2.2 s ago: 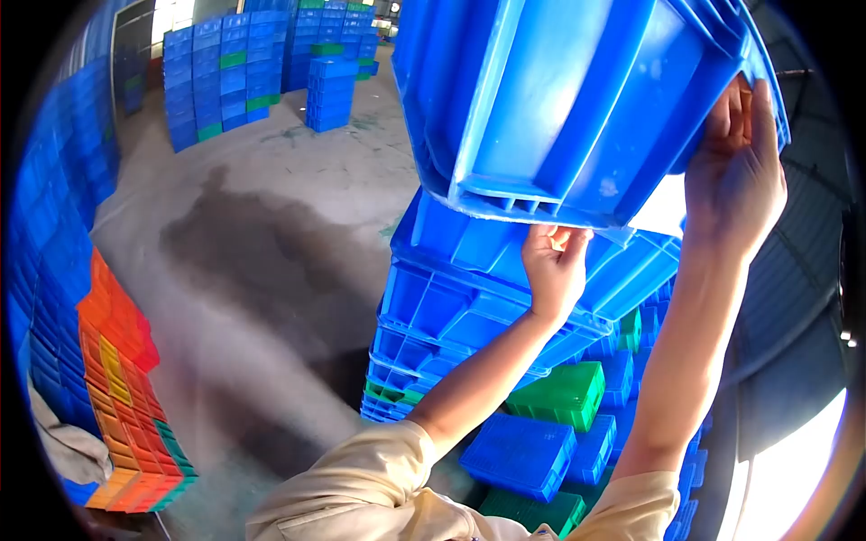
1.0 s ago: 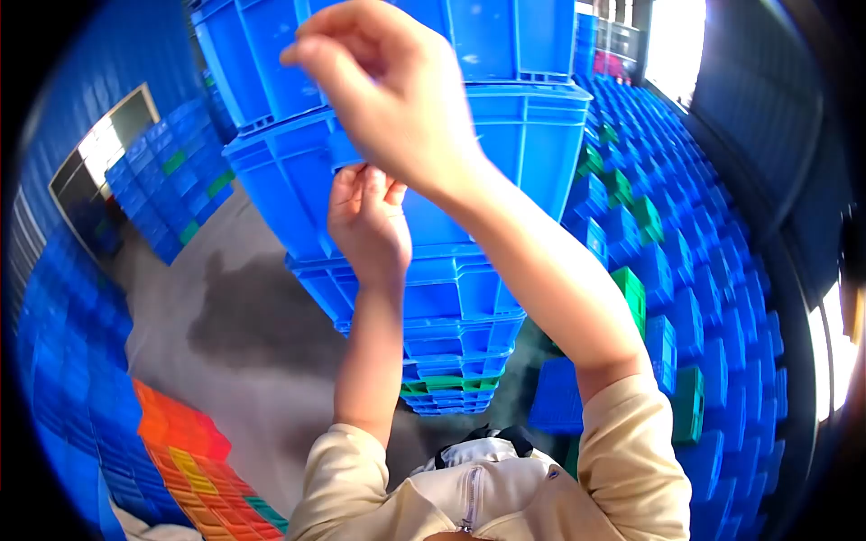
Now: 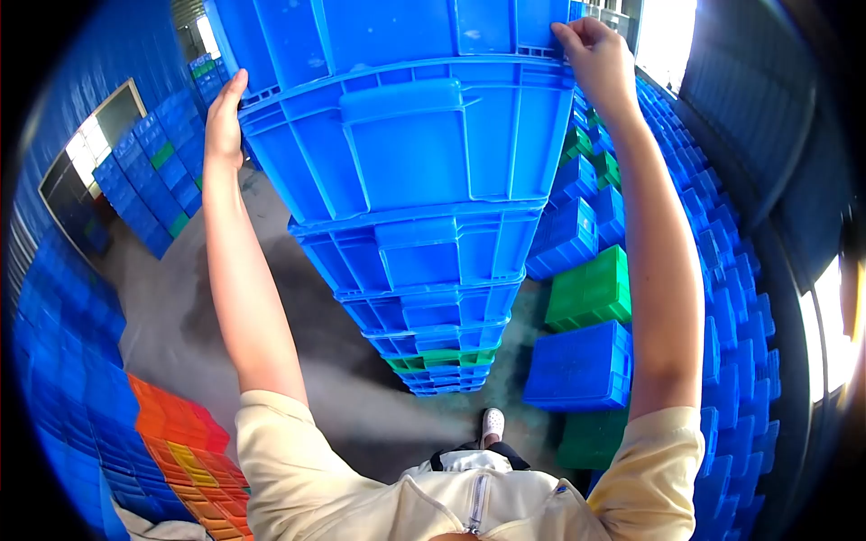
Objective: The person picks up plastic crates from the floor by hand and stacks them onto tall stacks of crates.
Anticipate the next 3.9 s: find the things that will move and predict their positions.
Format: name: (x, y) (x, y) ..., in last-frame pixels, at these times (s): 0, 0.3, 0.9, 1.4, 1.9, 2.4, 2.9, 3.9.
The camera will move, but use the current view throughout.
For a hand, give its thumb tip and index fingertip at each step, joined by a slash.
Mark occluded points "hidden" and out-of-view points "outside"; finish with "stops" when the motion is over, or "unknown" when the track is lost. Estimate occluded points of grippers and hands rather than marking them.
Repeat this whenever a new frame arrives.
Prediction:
blue plastic crate: (392, 30) (389, 45) (367, 58) (385, 29) (390, 27) (378, 12) (417, 62) (417, 62)
blue plastic crate: (578, 368) (578, 368) (578, 368) (578, 368) (578, 368) (578, 368) (578, 368) (600, 366)
green plastic crate: (591, 440) (591, 440) (591, 440) (591, 440) (591, 440) (591, 440) (591, 440) (661, 418)
left hand: (238, 68)/(249, 70) (226, 75)/(238, 71) (217, 93)/(228, 82) (225, 86)/(226, 86) (228, 77)/(240, 67) (226, 84)/(237, 86) (589, 337)/(578, 301) (622, 397)/(633, 374)
right hand: (555, 26)/(565, 36) (569, 42)/(573, 40) (560, 53)/(563, 50) (555, 35)/(563, 39) (558, 36)/(566, 42) (572, 221)/(582, 206) outside (663, 437)/(667, 440)

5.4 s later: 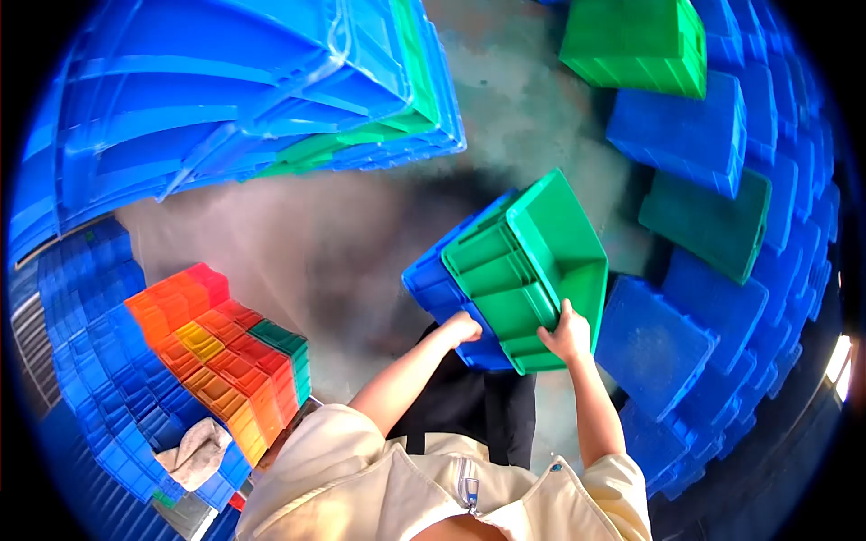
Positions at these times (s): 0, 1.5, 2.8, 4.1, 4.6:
blue plastic crate: (444, 291) (489, 336) hidden hidden hidden
green plastic crate: (530, 270) (568, 291) hidden hidden hidden
left hand: (477, 335)/(477, 331) (492, 294)/(479, 272) unknown
right hand: (541, 329)/(563, 308) (570, 373)/(563, 362) unknown

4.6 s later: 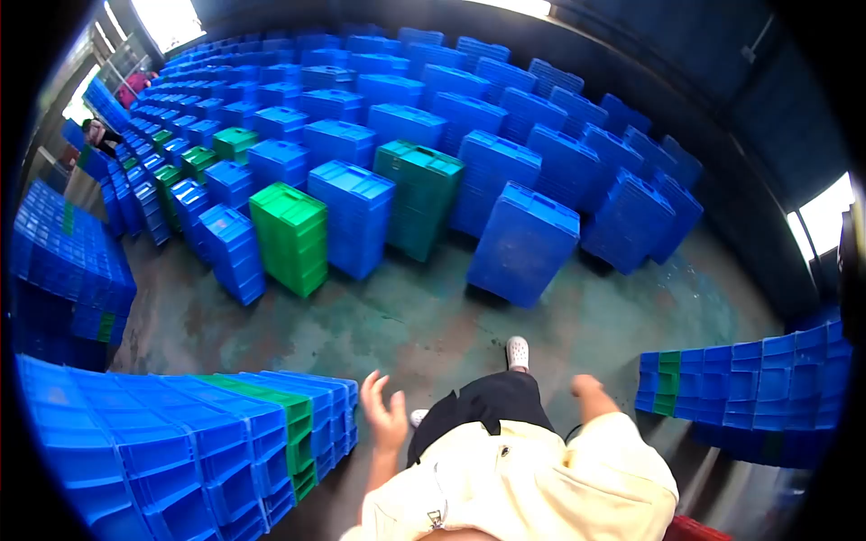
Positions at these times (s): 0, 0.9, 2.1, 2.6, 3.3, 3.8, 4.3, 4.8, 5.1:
blue plastic crate: (524, 246) (524, 246) (477, 321) (419, 356) stops
blue plastic crate: (628, 223) (628, 223) (621, 257) (593, 277) (531, 316) (460, 345) (434, 346) stops
left hand: (400, 394)/(386, 380) (569, 248)/(555, 228) (511, 289)/(499, 304) unknown
right hand: (572, 390)/(578, 385) (632, 266)/(633, 264) (639, 245)/(643, 235) unknown

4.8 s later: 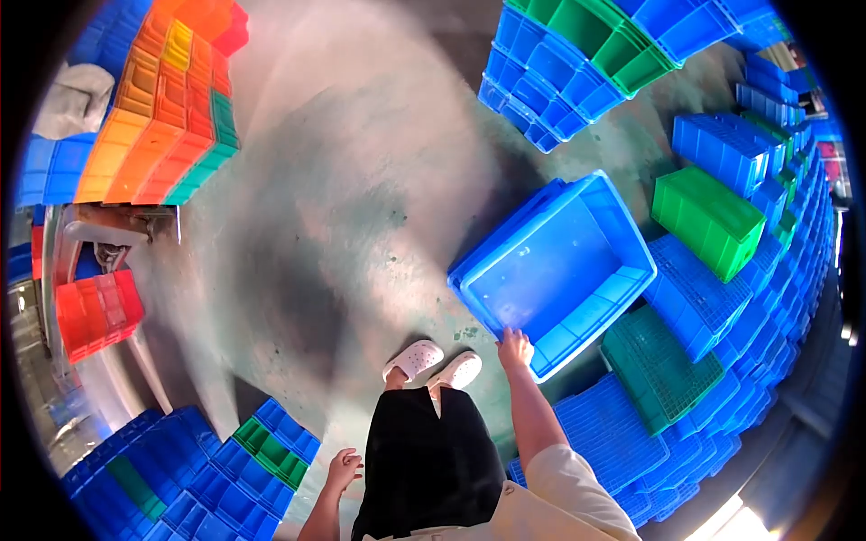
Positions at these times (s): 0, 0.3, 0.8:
left hand: (359, 459)/(355, 452) (358, 462)/(355, 455) (344, 450)/(340, 442)
right hand: (498, 345)/(507, 336) (488, 351)/(497, 340) (495, 336)/(506, 318)

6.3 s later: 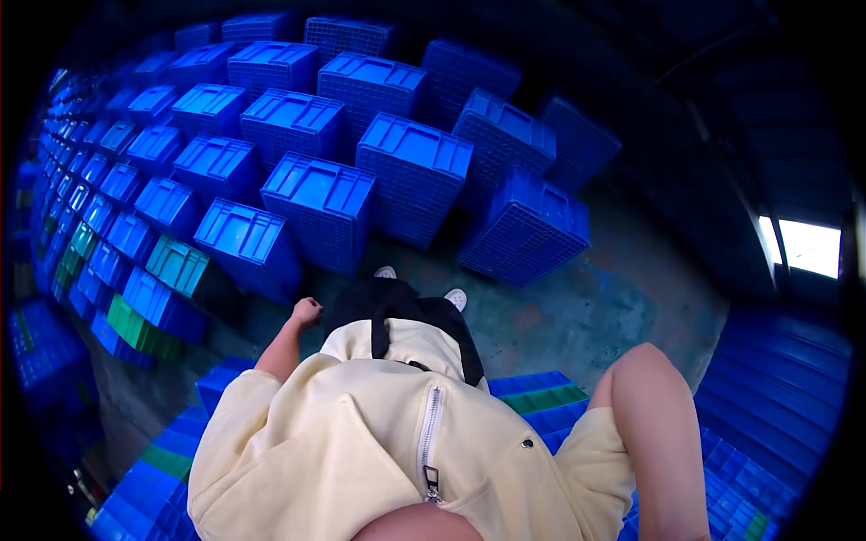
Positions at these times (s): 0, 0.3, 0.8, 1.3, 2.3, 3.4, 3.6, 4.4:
blue plastic crate: (319, 210) (319, 210) (319, 210) (320, 211) (334, 355) (247, 413) (245, 412) hidden
blue plastic crate: (528, 227) (528, 227) (528, 227) (506, 275) (508, 308) (242, 408) (230, 417) (223, 439)
left hand: (321, 307)/(320, 310) (333, 293)/(330, 290) (367, 219)/(338, 191) (361, 221)/(335, 194) (297, 409)/(288, 414) (265, 455)/(269, 450) (262, 451)/(265, 446) (251, 497)/(250, 498)

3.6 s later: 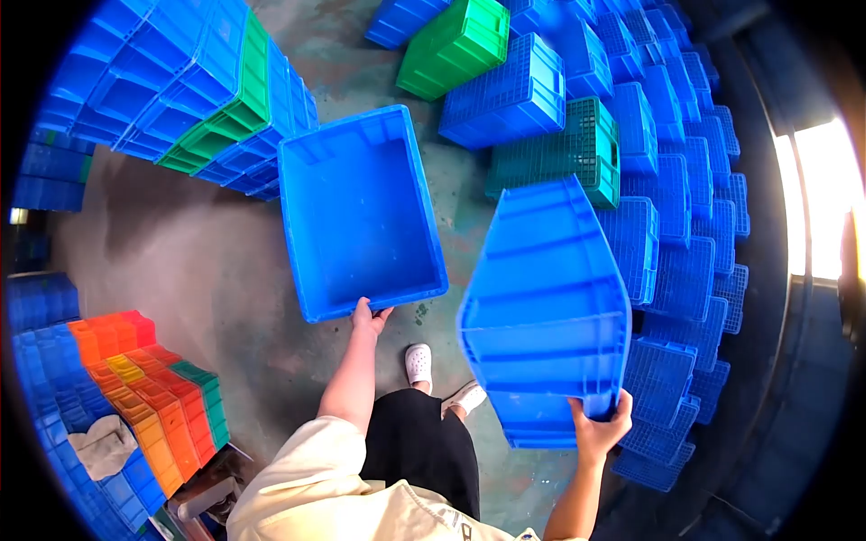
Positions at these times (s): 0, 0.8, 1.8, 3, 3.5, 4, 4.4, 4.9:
blue plastic crate: (545, 318) (356, 206) (343, 205) stops
blue plastic crate: (629, 250) (629, 250) (629, 250) (426, 222) (325, 175) (336, 184) (346, 189) (346, 189)
left hand: (369, 297)/(374, 296) (287, 308)/(274, 296) (399, 457)/(394, 455) (316, 392)/(293, 358) (273, 321)/(267, 305) (274, 338)/(266, 323) (448, 422)/(418, 400) (587, 434)/(588, 414)
right hand: (571, 398)/(608, 391) (362, 329)/(361, 324) (647, 298)/(625, 309) (550, 393)/(549, 361) (460, 287)/(462, 260) (461, 336)/(473, 299) (560, 487)/(561, 482) (590, 489)/(589, 486)

